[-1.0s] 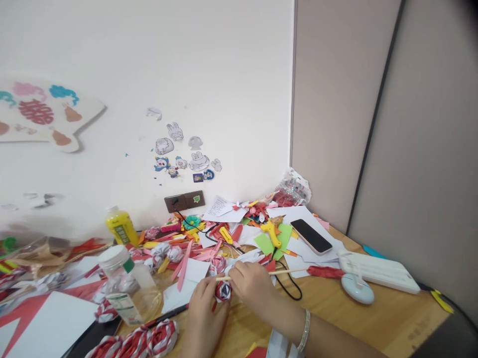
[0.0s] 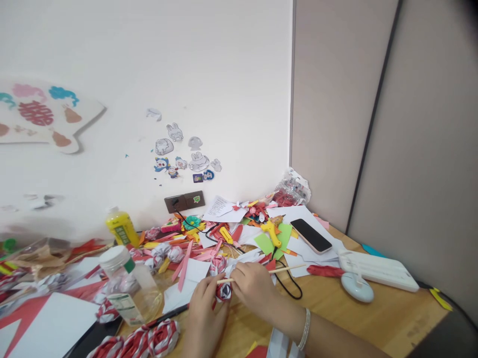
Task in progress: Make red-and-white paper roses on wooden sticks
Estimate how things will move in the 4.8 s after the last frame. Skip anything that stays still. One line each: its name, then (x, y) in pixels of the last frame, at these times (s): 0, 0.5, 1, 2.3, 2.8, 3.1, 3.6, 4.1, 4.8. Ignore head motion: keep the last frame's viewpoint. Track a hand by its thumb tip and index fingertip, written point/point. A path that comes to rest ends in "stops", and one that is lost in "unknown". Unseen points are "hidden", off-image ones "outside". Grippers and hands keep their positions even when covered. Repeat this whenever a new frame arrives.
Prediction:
red-and-white paper rose: (224, 291) (223, 291) (224, 290) (222, 290) (221, 282) (219, 279) (225, 290) (226, 291) (230, 290)
left hand: (223, 296)/(227, 277) (223, 296)/(228, 277) (223, 296)/(227, 277) (221, 295)/(226, 273) (224, 288)/(212, 264) (224, 284)/(214, 260) (221, 299)/(226, 269) (219, 299)/(225, 267) (224, 299)/(230, 271)
right hand: (233, 279)/(234, 285) (232, 278)/(233, 283) (232, 277)/(234, 282) (232, 279)/(233, 282) (234, 268)/(232, 271) (235, 268)/(234, 270) (231, 273)/(231, 274) (230, 279)/(235, 282) (235, 273)/(239, 281)

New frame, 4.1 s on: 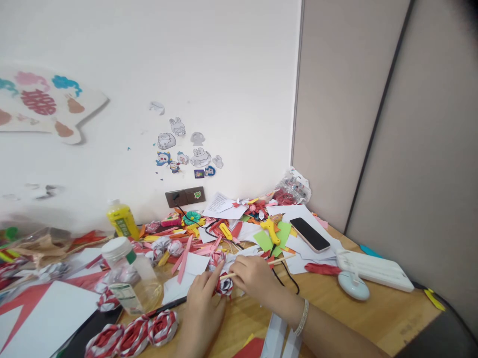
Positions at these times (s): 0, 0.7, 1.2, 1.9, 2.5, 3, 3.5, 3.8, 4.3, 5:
left hand: (218, 293)/(224, 261) (223, 292)/(230, 266) (228, 292)/(228, 265) (226, 293)/(230, 269) (228, 289)/(226, 269) (226, 290)/(227, 275) (227, 289)/(229, 268) (225, 290)/(227, 274) (224, 288)/(226, 271) (229, 293)/(232, 268)

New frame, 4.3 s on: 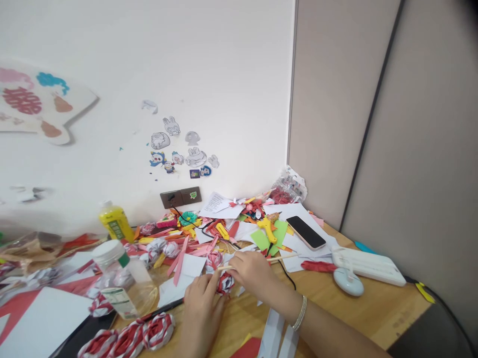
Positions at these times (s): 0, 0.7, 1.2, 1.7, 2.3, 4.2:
red-and-white paper rose: (226, 282) (228, 285) (226, 286) (213, 279) (222, 279) (226, 282)
thin wooden stick: (259, 262) (262, 266) (263, 266) (265, 272) (267, 280) (267, 280)
left hand: (221, 289)/(223, 271) (226, 293)/(228, 268) (228, 293)/(227, 269) (224, 280)/(210, 270) (227, 287)/(218, 266) (224, 279)/(220, 270)

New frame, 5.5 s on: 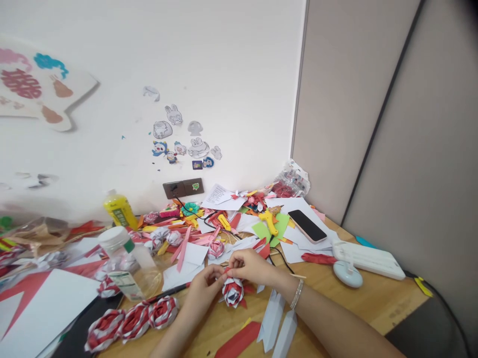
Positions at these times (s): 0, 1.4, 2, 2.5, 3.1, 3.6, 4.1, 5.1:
red-and-white paper rose: (233, 291) (228, 271) (224, 270) (219, 267) (216, 266) (216, 265) (228, 261) (207, 258)
yellow hot glue gun: (268, 221) (268, 221) (268, 221) (268, 221) (268, 221) (268, 221) (268, 221) (263, 198)
left hand: (231, 274)/(227, 277) (229, 274)/(222, 254) (228, 279)/(222, 250) (226, 271)/(217, 247) (222, 269)/(212, 245) (223, 269)/(214, 247) (230, 274)/(220, 250) (215, 260)/(204, 245)
right hand: (227, 276)/(231, 273) (231, 261)/(228, 260) (232, 258)/(228, 262) (227, 259)/(220, 255) (224, 269)/(217, 247) (226, 262)/(218, 247) (233, 245)/(233, 250) unknown

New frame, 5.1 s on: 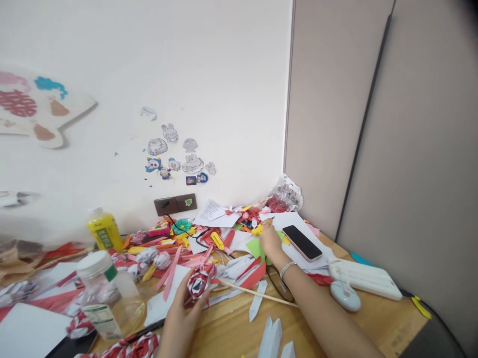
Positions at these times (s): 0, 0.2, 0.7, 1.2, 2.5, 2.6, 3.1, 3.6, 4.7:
red-and-white paper rose: (198, 283) (196, 283) (201, 284) (205, 288) (208, 293) (208, 293) (207, 291) (205, 290) (213, 295)
yellow hot glue gun: (257, 215) (256, 211) (257, 231) (243, 273) (240, 278) (240, 278) (240, 278) (240, 278) (248, 259)
left hand: (207, 286)/(195, 268) (205, 285)/(193, 268) (207, 292)/(194, 274) (208, 296)/(202, 274) (209, 301)/(203, 281) (209, 301)/(203, 281) (209, 300)/(202, 280) (209, 298)/(201, 279) (217, 303)/(209, 283)

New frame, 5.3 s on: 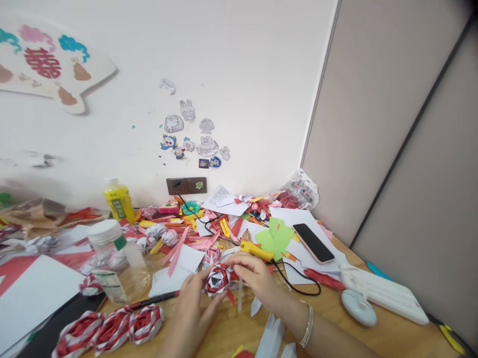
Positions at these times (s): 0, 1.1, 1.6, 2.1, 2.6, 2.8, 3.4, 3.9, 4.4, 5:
red-and-white paper rose: (217, 280) (222, 290) (221, 289) (222, 289) (220, 286) (220, 285) (222, 288) stops
left hand: (221, 288)/(215, 270) (223, 299)/(228, 272) (219, 297)/(225, 272) (219, 299)/(227, 272) (221, 294)/(222, 269) (222, 294)/(224, 267) (218, 295)/(225, 269) (218, 297)/(225, 272) (224, 301)/(231, 274) (227, 300)/(228, 273)
right hand: (234, 266)/(224, 264) (229, 282)/(226, 284) (229, 280)/(226, 283) (232, 273)/(232, 278) (229, 274)/(227, 281) (228, 274)/(227, 280) (230, 277)/(229, 282) (230, 275)/(231, 283) (232, 273)/(234, 283) (231, 278)/(233, 286)

